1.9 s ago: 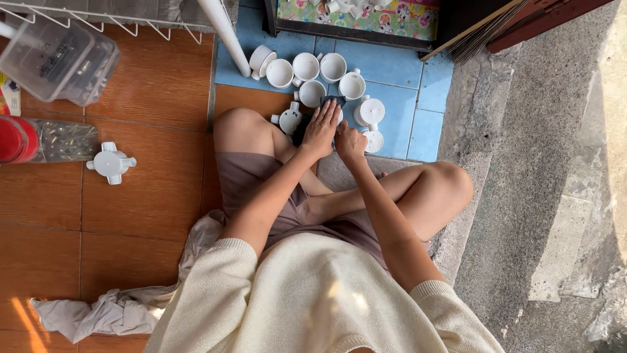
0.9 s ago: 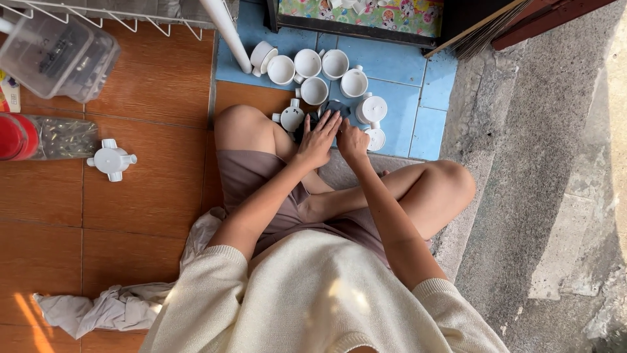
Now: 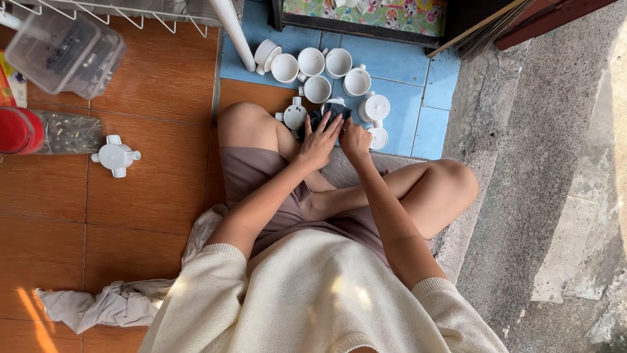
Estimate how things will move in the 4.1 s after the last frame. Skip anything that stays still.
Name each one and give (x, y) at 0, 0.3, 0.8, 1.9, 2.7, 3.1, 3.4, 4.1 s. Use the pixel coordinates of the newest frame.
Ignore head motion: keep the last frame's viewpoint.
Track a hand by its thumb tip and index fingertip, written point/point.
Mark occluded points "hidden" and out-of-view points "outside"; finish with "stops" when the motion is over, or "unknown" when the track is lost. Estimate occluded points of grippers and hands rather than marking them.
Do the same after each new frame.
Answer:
left hand: (323, 149)/(341, 120) (327, 137)/(344, 112) (324, 144)/(339, 116) (329, 148)/(338, 112) (333, 153)/(341, 118) (331, 140)/(344, 106) (331, 147)/(342, 113) (333, 140)/(345, 108)

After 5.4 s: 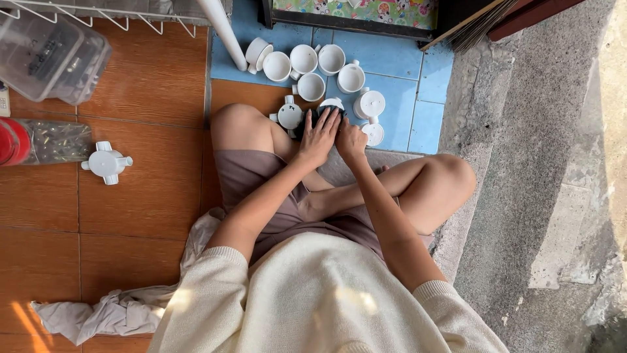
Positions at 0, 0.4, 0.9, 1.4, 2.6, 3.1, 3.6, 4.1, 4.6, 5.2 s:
dark blue-grey cloth: (322, 115) (326, 109) (323, 116) (326, 102) (327, 97) (330, 96) (334, 104) (332, 102) stops
white round plastic junction box: (333, 108) (337, 111) (332, 106) (337, 96) (346, 98) (343, 100) (343, 108) hidden hidden hidden
left hand: (321, 147)/(338, 116) (326, 134)/(339, 106) (323, 143)/(341, 114) (328, 121)/(339, 98) (336, 107)/(344, 83) (331, 128)/(343, 97) (330, 141)/(346, 111) (331, 141)/(344, 110) (330, 121)/(348, 91) (326, 130)/(344, 102)
right hand: (341, 130)/(345, 127) (342, 130)/(345, 129) (342, 125)/(346, 125) (346, 116)/(351, 114) (353, 113)/(356, 110) (347, 120)/(353, 118) (345, 124)/(349, 125) (346, 118)/(346, 119) stops

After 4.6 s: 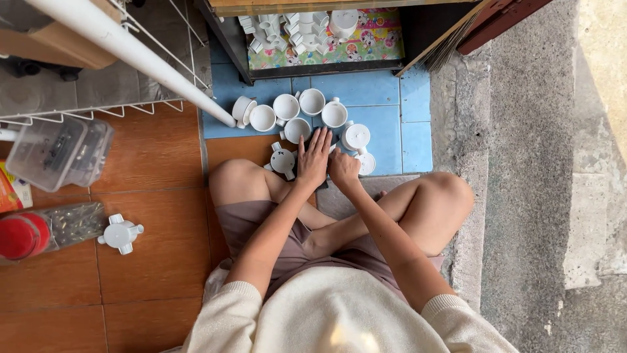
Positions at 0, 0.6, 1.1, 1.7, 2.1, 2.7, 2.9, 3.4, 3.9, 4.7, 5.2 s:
dark blue-grey cloth: (315, 144) (317, 140) (317, 150) (319, 146) (311, 158) (312, 150) (310, 160) (316, 147) (307, 160) (309, 159) (317, 147)
left hand: (320, 163)/(330, 131) (318, 172)/(329, 142) (317, 181)/(326, 154) (319, 162)/(329, 131) (316, 177)/(325, 147) (316, 152)/(316, 134) (318, 174)/(318, 149) (316, 154)/(322, 128) (320, 176)/(327, 148) (316, 179)/(317, 151) (314, 160)/(321, 130)

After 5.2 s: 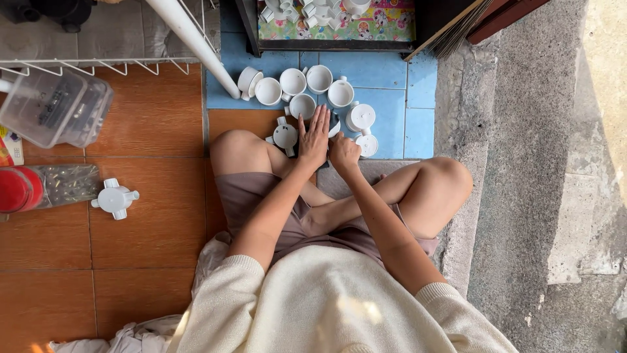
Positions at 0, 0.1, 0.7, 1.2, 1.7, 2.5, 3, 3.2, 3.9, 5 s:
dark blue-grey cloth: (322, 127) (320, 128) (314, 131) (318, 130) (322, 129) (317, 136) (320, 132) (316, 141) (321, 129) (314, 142)
left hand: (318, 140)/(328, 110) (320, 146)/(334, 115) (316, 151)/(324, 117) (321, 162)/(338, 129) (329, 145)/(344, 118) (326, 165)/(336, 131) (323, 142)/(327, 121) (323, 161)/(327, 133) (323, 133)/(327, 116) (315, 159)/(329, 133)

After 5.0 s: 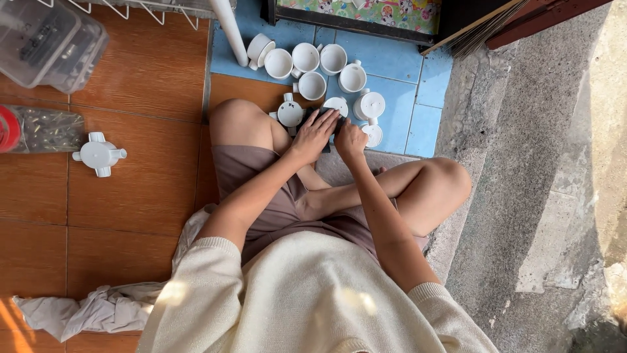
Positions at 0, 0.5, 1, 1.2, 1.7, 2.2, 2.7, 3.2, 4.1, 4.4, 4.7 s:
dark blue-grey cloth: (320, 125) (324, 115) (328, 122) (330, 117) (324, 117) (329, 121) (328, 111) (325, 129) (325, 128) (324, 123) (316, 116)
white round plastic junction box: (335, 109) (343, 112) (336, 110) (337, 108) (339, 113) (341, 108) (345, 105) (352, 112) (333, 120) (332, 119) (326, 119)
left hand: (318, 142)/(337, 117) (329, 132)/(349, 100) (317, 143)/(334, 124) (324, 138)/(338, 119) (329, 125)/(332, 109) (338, 129)/(345, 118) (335, 119)/(336, 110) (319, 114)/(320, 105) (332, 117)/(330, 112) (325, 126)/(332, 113) (315, 113)/(316, 105)
right hand: (342, 129)/(347, 130) (342, 129)/(347, 132) (342, 130)/(348, 128) (344, 130)/(348, 129) (345, 130)/(348, 133) (349, 125)/(353, 128) (348, 125)/(353, 126) (353, 123)/(347, 134) (327, 129)/(324, 140) (328, 123)/(320, 134) (328, 123)/(319, 133)

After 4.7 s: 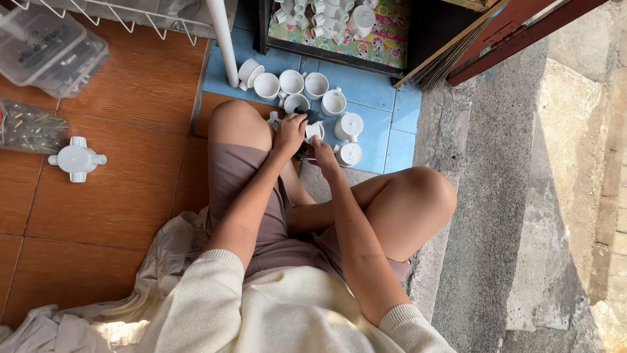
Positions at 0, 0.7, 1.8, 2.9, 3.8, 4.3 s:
white round plastic junction box: (315, 131) (320, 127) (318, 142) (319, 129) (320, 143) (320, 136)
left hand: (306, 121)/(307, 116) (295, 115)/(296, 110) (322, 145)/(325, 132) (323, 146)/(330, 131) (319, 137)/(326, 123) (319, 130)/(322, 117)
right hand: (317, 134)/(308, 146) (322, 134)/(312, 142) (319, 141)/(313, 143) (322, 148)/(316, 153) (320, 143)/(313, 147) (318, 140)/(311, 148)

